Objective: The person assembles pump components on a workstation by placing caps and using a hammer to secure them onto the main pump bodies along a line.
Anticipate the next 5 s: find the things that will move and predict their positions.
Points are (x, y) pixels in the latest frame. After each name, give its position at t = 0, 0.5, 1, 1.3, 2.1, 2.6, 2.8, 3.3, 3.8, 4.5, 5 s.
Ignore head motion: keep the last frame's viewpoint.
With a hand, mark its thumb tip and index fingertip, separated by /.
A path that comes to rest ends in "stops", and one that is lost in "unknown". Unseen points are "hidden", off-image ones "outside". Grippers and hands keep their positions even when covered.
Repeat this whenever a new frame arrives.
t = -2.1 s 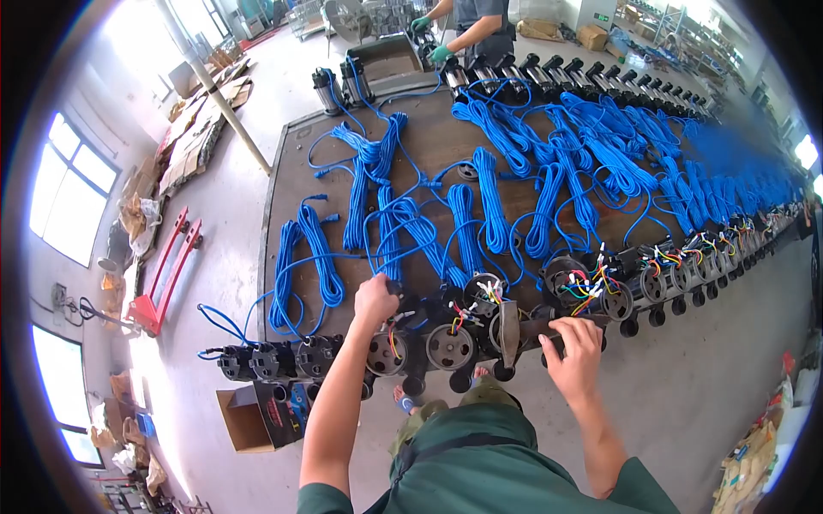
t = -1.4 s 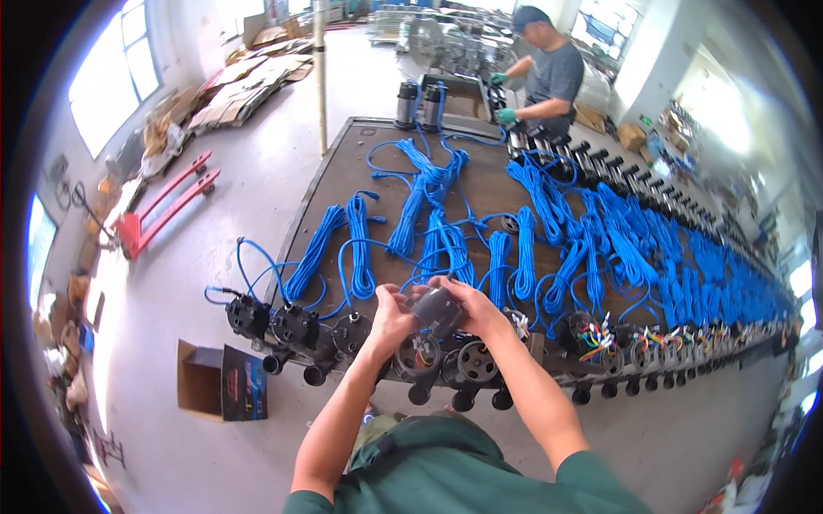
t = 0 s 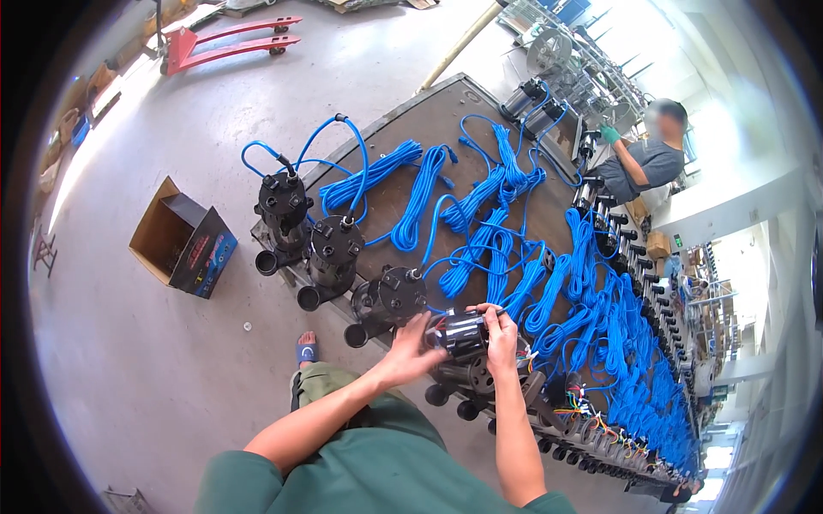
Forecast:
steel-headed hammer: (538, 401) (538, 401) (538, 401) (538, 401) (526, 399) (518, 405) (513, 410) (473, 388) (472, 390) (472, 386) (496, 380)
left hand: (443, 355)/(426, 314) (437, 351)/(437, 326) (408, 355)/(415, 324) (423, 308)/(432, 297) (444, 343)/(438, 311) stops
right hand: (490, 307)/(477, 308) (488, 310)/(477, 310) (470, 317)/(464, 314) (458, 314)/(457, 314) (538, 413)/(541, 400) (527, 426)/(537, 417) (502, 419)/(505, 419) (467, 406)/(468, 412) (467, 407)/(468, 411) (465, 405)/(462, 410) (485, 403)/(478, 405)

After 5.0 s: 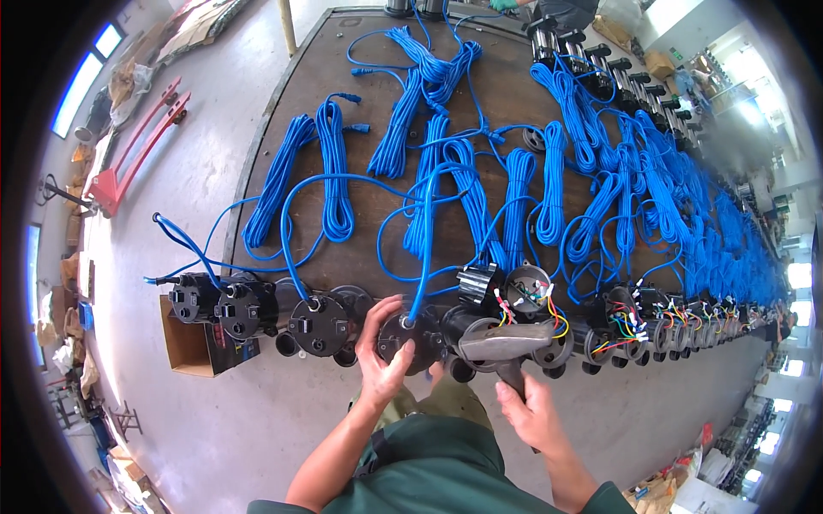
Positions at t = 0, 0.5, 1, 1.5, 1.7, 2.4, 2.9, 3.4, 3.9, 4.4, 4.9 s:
steel-headed hammer: (507, 348) (501, 344) (489, 346) (491, 357) (428, 328) (443, 356) (521, 369) (522, 370) (567, 357) (493, 385) (436, 435)
left hand: (413, 345)/(399, 304) (427, 350)/(399, 293) (443, 355)/(407, 296) (442, 354)/(411, 299) (445, 357)/(410, 298) (443, 358)/(410, 300) (424, 378)/(388, 344) (423, 367)/(418, 342) (423, 364)/(417, 345) (426, 367)/(411, 343) (429, 360)/(414, 336)
right hand: (496, 386)/(495, 384) (487, 391)/(499, 381) (477, 392)/(487, 376) (451, 384)/(470, 370) (437, 366)/(462, 360) (436, 389)/(456, 376) (492, 402)/(495, 408) (504, 398)/(502, 416) (536, 381)/(528, 403) (473, 410)/(482, 419) (448, 412)/(455, 410)

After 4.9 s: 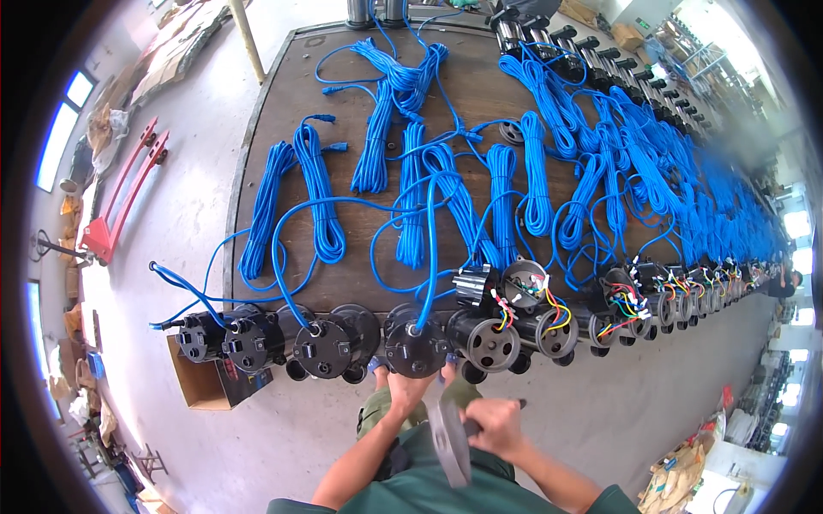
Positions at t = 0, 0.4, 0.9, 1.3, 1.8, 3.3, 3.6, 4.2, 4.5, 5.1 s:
steel-headed hammer: (454, 439) (446, 445) (451, 440) (455, 439) (466, 432) (648, 312) stops
black pump cap with blue cord: (476, 287) (476, 287) (476, 287) (476, 287) (476, 287) (451, 258) (495, 276) (524, 282) (530, 298) (519, 311)
left hand: (438, 366)/(420, 345) (438, 374)/(429, 359) (437, 370)/(418, 349) (436, 362)/(422, 353) (436, 387)/(418, 370) (447, 252)/(438, 241) (482, 295)/(500, 262) (520, 311)/(521, 293) (528, 337)/(511, 324) (517, 352)/(491, 322)
right hand: (462, 416)/(469, 413) (456, 423)/(472, 427) (460, 429)/(470, 426) (463, 407)/(474, 411) (474, 432)/(479, 427) (620, 339)/(622, 328) (565, 263)/(541, 267) (538, 252)/(510, 253) (554, 271)/(514, 255) (527, 251)/(514, 279)

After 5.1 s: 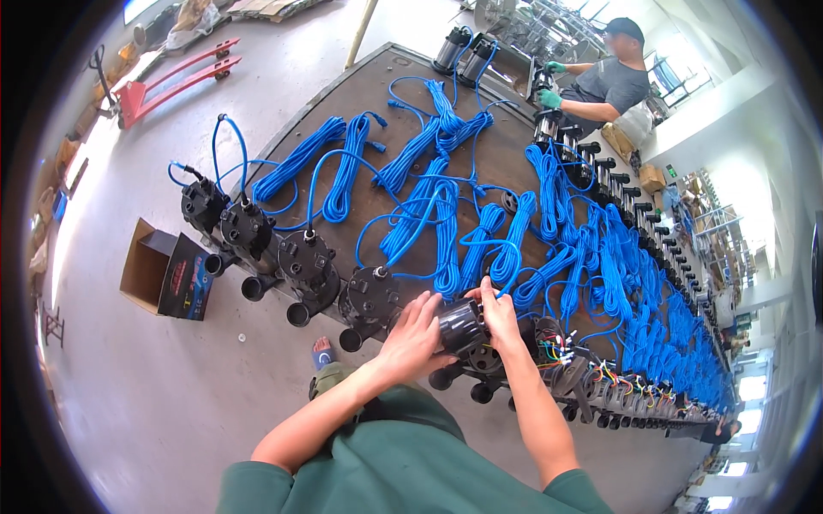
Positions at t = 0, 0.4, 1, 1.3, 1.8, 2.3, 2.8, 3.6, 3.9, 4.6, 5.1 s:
steel-headed hammer: (572, 379) (572, 379) (572, 379) (572, 379) (572, 379) (572, 379) (568, 389) (509, 371) (502, 355) (487, 339) (485, 335)
black pump cap with blue cord: (460, 326) (463, 325) (454, 327) (440, 332) (424, 333) (422, 336) (425, 339) (430, 339) (434, 338) (436, 337) (429, 335)
left hand: (447, 357)/(435, 320) (439, 348)/(430, 298) (435, 351)/(421, 305) (406, 364)/(413, 317) (396, 328)/(408, 307) (431, 339)/(429, 312) (434, 339)/(428, 308) (440, 374)/(431, 310) (444, 369)/(435, 309) (441, 365)/(436, 309) (439, 366)/(429, 302)
right hand: (486, 277)/(467, 299) (481, 275)/(460, 297) (478, 284)/(460, 296) (460, 294)/(449, 305) (425, 305)/(430, 306) (557, 359)/(547, 349) (570, 406)/(578, 394) (490, 382)/(493, 374) (478, 378)/(491, 360) (481, 367)/(485, 370) (480, 360)/(477, 362)

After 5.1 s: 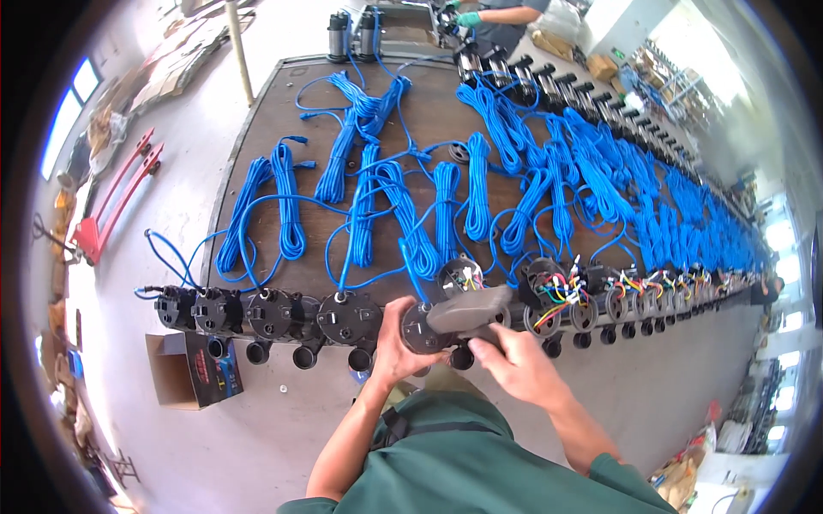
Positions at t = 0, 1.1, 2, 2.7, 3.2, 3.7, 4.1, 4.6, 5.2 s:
steel-headed hammer: (471, 314) (481, 354) (509, 346) (438, 357) (505, 336) (488, 343) (555, 363) (618, 306) (626, 303)
black pump cap with blue cord: (460, 278) (460, 278) (460, 278) (460, 278) (460, 278) (460, 278) (460, 278) (460, 278) (431, 275)
left hand: (447, 354)/(411, 296) (431, 367)/(423, 351) (429, 368)/(420, 350) (414, 383)/(417, 378) (431, 369)/(419, 349) (428, 370)/(419, 354) (423, 367)/(413, 359) (513, 276)/(503, 271) (466, 279)/(428, 264)
right hand: (472, 343)/(475, 343) (475, 371)/(478, 390) (501, 363)/(501, 380) (444, 366)/(451, 334) (507, 351)/(499, 371) (484, 361)/(483, 379) (545, 380)/(540, 392) (620, 323)/(630, 312) (605, 317)/(611, 305)

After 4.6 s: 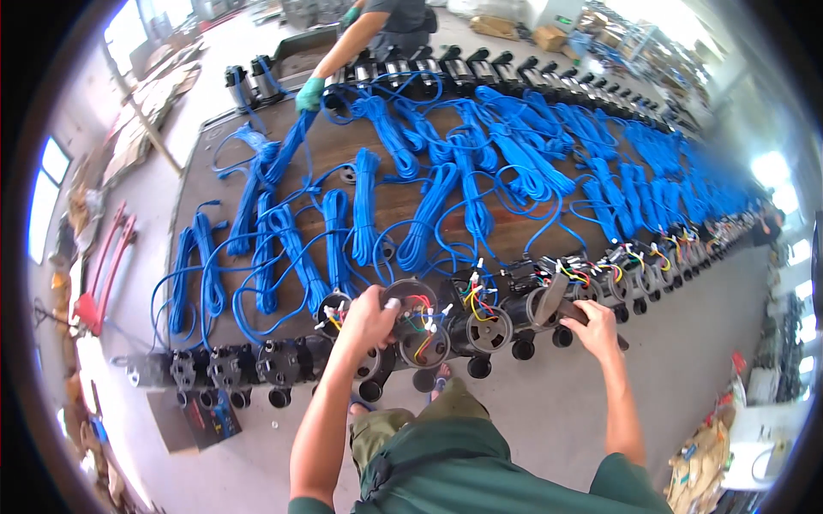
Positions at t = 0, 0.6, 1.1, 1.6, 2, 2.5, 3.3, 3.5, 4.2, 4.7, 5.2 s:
steel-headed hammer: (557, 301) (557, 300) (557, 300) (557, 300) (557, 300) (557, 300) (557, 300) (557, 300) (557, 300) (570, 303) (475, 373)
black pump cap with blue cord: (336, 312) (335, 308) (366, 301) (371, 318) (378, 313) (380, 327) (360, 355) (353, 353) (356, 366) stops
left hand: (390, 301)/(384, 296) (362, 308)/(331, 298) (375, 345)/(384, 312) (346, 350)/(359, 303) (383, 339)/(354, 299) (386, 348)/(347, 319) (347, 366)/(348, 340) (332, 367)/(337, 332) (356, 372)/(352, 338) stops
right hand: (562, 323)/(574, 305) (512, 330)/(520, 313) (367, 261)/(351, 289) (365, 279)/(350, 281) (373, 275)/(368, 278) (378, 285)/(374, 291) (347, 330)/(346, 328) (341, 331)/(342, 328) (340, 347)/(340, 338) (586, 327)/(588, 305) (461, 400)/(468, 410)

